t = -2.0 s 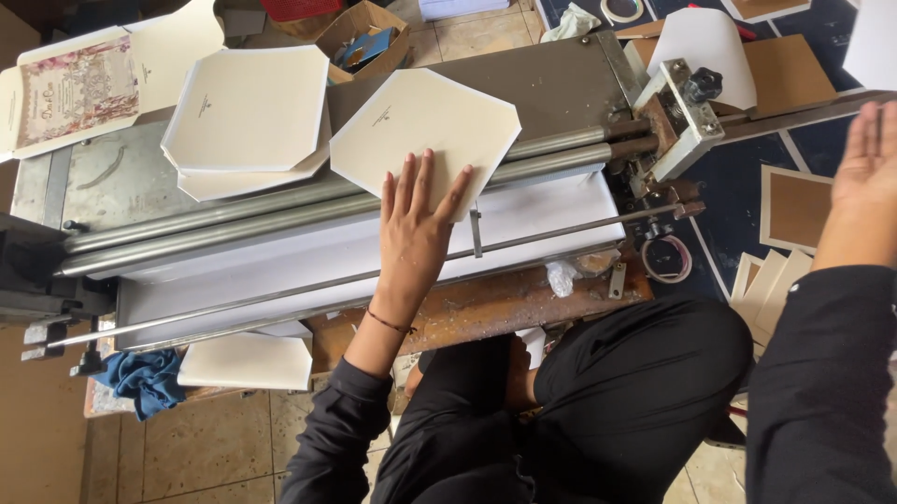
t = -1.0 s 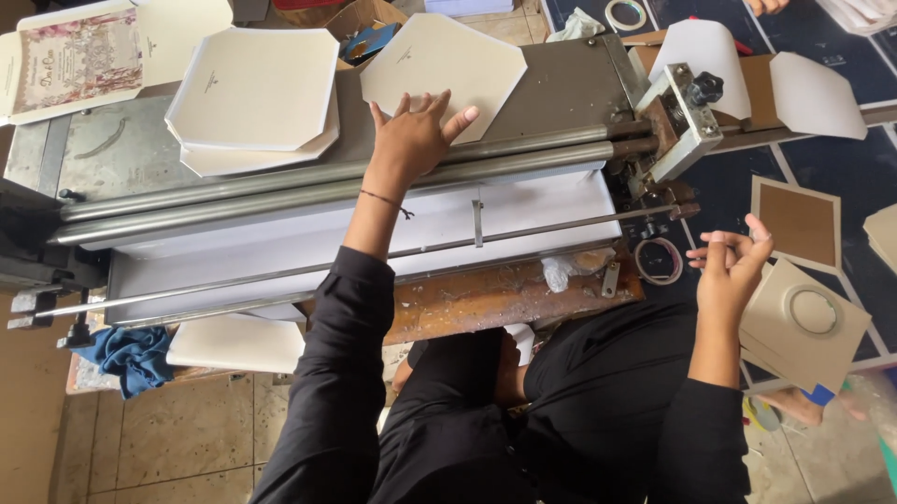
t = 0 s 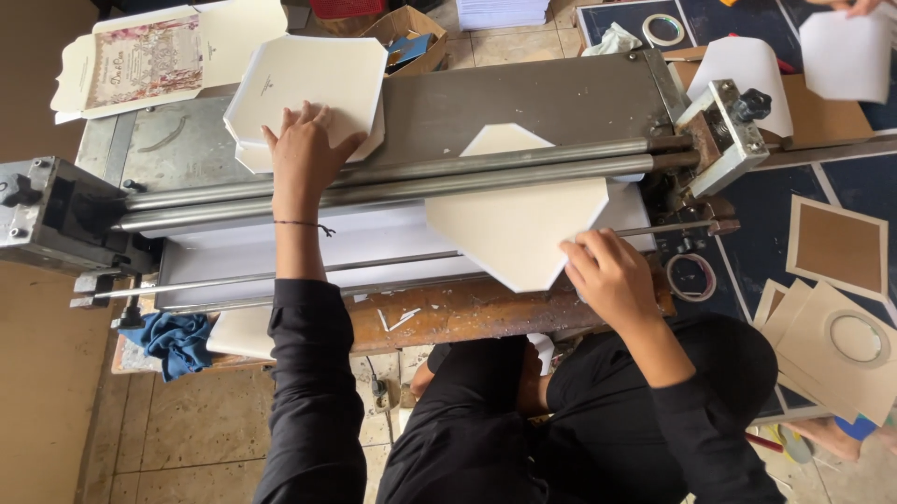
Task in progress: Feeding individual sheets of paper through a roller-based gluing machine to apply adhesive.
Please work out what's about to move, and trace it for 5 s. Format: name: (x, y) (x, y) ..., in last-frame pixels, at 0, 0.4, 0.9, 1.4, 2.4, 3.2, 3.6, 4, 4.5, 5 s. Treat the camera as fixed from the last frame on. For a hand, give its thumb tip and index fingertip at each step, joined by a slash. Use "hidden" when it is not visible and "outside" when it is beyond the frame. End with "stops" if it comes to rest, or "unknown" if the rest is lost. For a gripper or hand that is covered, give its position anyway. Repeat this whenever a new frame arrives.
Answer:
cream octagonal paper sheet with white back: (516, 207) (543, 241) (821, 143) (880, 95) stops
cream octagonal paper sheet with white back: (308, 92) (310, 87) (315, 84) (491, 137) (530, 131) (518, 130) (516, 132) (506, 132) (498, 134) (494, 133)
left hand: (365, 137)/(329, 108) (335, 107)/(328, 86) (342, 110)/(341, 80) (470, 192)/(506, 158) (511, 193)/(548, 159) (502, 190)/(537, 150) (500, 191)/(534, 149) (502, 200)/(525, 148) (497, 207)/(516, 151) (497, 214)/(513, 155)
right hand: (568, 250)/(566, 247) (640, 270)/(636, 272) (896, 250)/(893, 257) outside (715, 251)/(709, 245) (752, 255)/(724, 272) (753, 247)/(712, 281) (754, 248)/(705, 272) (744, 247)/(704, 267) (738, 246)/(701, 268)

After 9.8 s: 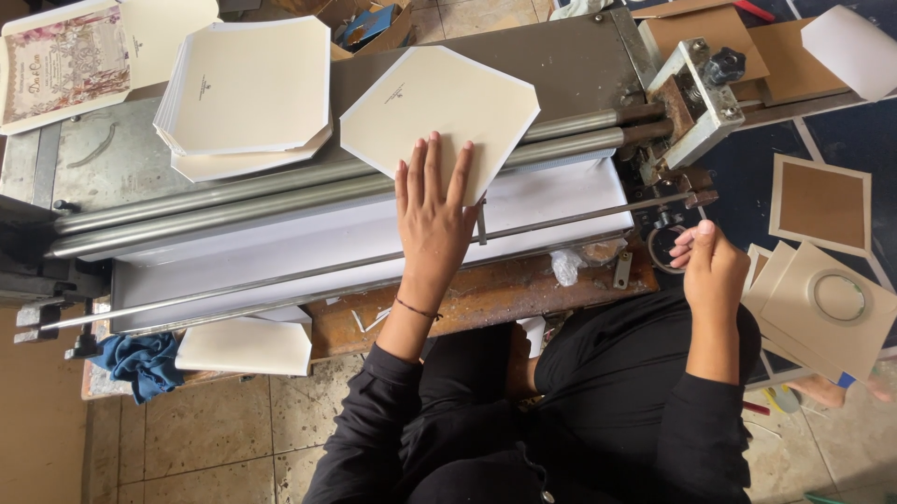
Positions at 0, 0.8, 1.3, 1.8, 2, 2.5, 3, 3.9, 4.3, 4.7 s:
cream octagonal paper sheet with white back: (440, 122) (440, 123) (439, 124) (442, 114) (439, 72) (464, 111) (483, 188) (763, 57) outside (719, 30)
cream octagonal paper sheet with white back: (252, 85) (252, 85) (252, 85) (252, 85) (252, 85) (252, 85) (255, 88) (413, 126) (431, 126) (485, 130)
left hand: (472, 200)/(466, 143) (485, 192)/(468, 142) (486, 191)/(467, 142) (499, 191)/(464, 122) (479, 126)/(451, 88) (435, 123)/(400, 65) (336, 140)/(296, 93) (405, 187)/(434, 150) (434, 198)/(462, 162) (487, 208)/(506, 167)
right hand: (706, 222)/(679, 247) (704, 223)/(678, 248) (704, 222)/(677, 248) (702, 221)/(676, 247) (703, 220)/(676, 245) (654, 233)/(648, 236) (529, 245)/(532, 233) (840, 144)/(856, 150) (803, 72)/(804, 70) (785, 179)/(791, 166)

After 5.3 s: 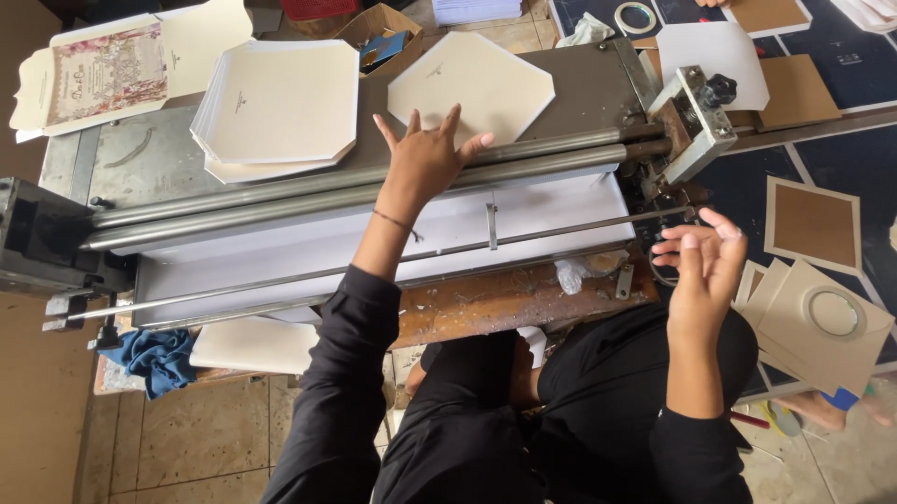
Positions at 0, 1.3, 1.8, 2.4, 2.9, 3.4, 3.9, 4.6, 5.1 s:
cream octagonal paper sheet with white back: (471, 91) (526, 226) (769, 130) (861, 94) (819, 160) stops
cream octagonal paper sheet with white back: (280, 102) (284, 97) (463, 140) (460, 143) (466, 142) (458, 83) (467, 122) (490, 228) (598, 172)
left hand: (489, 147)/(457, 108) (306, 124)/(312, 124) (425, 189)/(469, 155) (445, 210)/(476, 174) (459, 211)/(484, 172) (479, 123)/(451, 98) (457, 149)/(431, 103) (345, 123)/(300, 94) (313, 139)/(305, 121)
right hand: (693, 237)/(701, 215) (642, 258)/(635, 260) unknown

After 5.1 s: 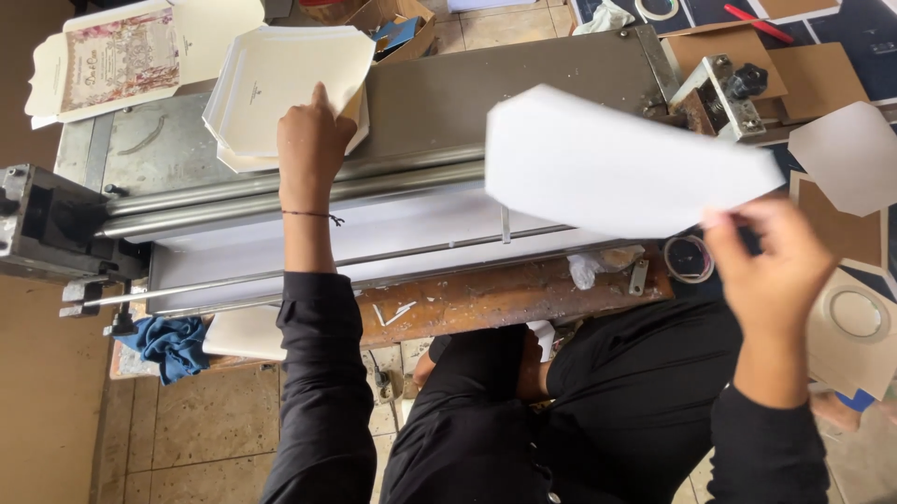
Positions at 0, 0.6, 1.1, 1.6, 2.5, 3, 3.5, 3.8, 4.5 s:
cream octagonal paper sheet with white back: (624, 165) (818, 20) (738, 35) stops
cream octagonal paper sheet with white back: (296, 88) (299, 89) (302, 86) (524, 125) (514, 89) (537, 174) (561, 213) (696, 202) (852, 165)
cream octagonal paper sheet with white back: hidden hidden hidden (283, 84) (283, 84) (287, 85) (285, 84) (356, 56) (506, 112)
left hand: (327, 129)/(319, 110) (347, 129)/(332, 117) (356, 113)/(353, 90) (515, 201)/(557, 163) (503, 138)/(472, 96) (371, 131)/(317, 98) (320, 109)/(308, 106) (365, 116)/(377, 71) (491, 186)/(536, 147)
right hand: (718, 206)/(730, 207) (838, 78)/(831, 81) (766, 184)/(768, 178) (761, 189)/(759, 189) (755, 199)/(761, 191) (559, 244)/(570, 217) (654, 261)/(634, 264) (780, 232)/(792, 231) (784, 249)/(789, 243)

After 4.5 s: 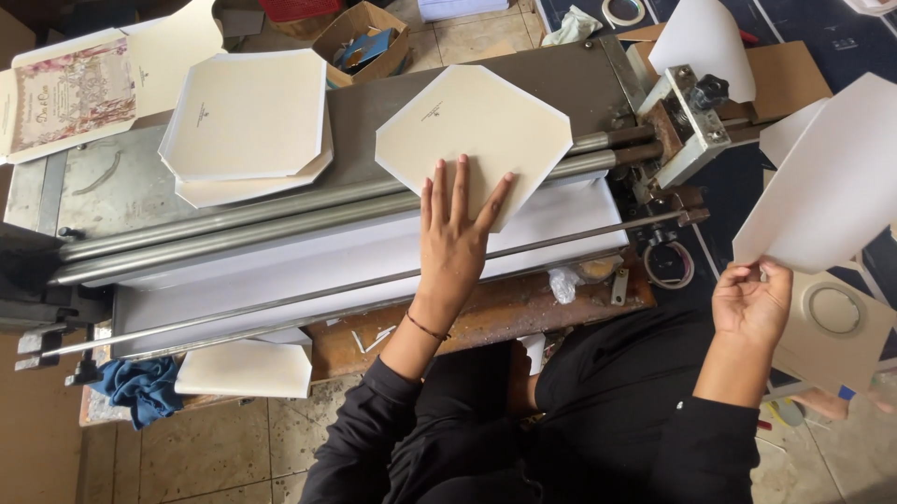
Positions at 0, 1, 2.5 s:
cream octagonal paper sheet with white back: (824, 175) (823, 173) (787, 170)
cream octagonal paper sheet with white back: (472, 146) (468, 148) (265, 100)
left hand: (467, 212)/(508, 174) (462, 221)/(491, 169) (270, 125)/(285, 108)

